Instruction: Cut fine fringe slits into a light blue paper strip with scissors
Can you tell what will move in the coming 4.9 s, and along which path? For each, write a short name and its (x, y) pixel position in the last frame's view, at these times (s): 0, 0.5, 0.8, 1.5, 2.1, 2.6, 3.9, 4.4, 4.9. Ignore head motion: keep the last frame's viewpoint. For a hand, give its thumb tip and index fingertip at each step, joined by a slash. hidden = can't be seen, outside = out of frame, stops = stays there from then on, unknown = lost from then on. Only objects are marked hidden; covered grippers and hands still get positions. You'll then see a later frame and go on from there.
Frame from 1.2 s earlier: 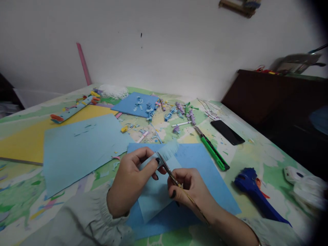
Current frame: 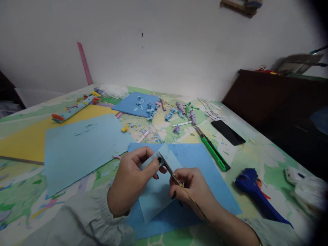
right hand: (161, 194)/(175, 193) (162, 191)/(175, 191) (161, 192)/(176, 192) (161, 192)/(176, 192) (167, 188)/(174, 192) (162, 191)/(175, 191) stops

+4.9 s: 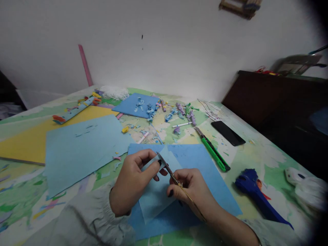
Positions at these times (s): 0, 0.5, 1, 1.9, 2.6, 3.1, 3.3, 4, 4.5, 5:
right hand: (161, 192)/(174, 192) (165, 187)/(176, 192) (166, 187)/(176, 192) (162, 191)/(176, 192) (161, 190)/(175, 192) (161, 189)/(175, 190) (162, 187)/(175, 191) (166, 186)/(176, 192) (162, 188)/(174, 192) (160, 190)/(175, 192)

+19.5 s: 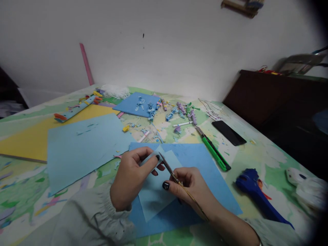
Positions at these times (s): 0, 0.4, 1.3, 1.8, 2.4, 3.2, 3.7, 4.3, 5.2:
left hand: (161, 156)/(163, 164) (162, 158)/(163, 166) (164, 159)/(165, 168) (164, 158)/(164, 168) (164, 159)/(163, 167) (161, 158)/(161, 167) (162, 158)/(162, 167) stops

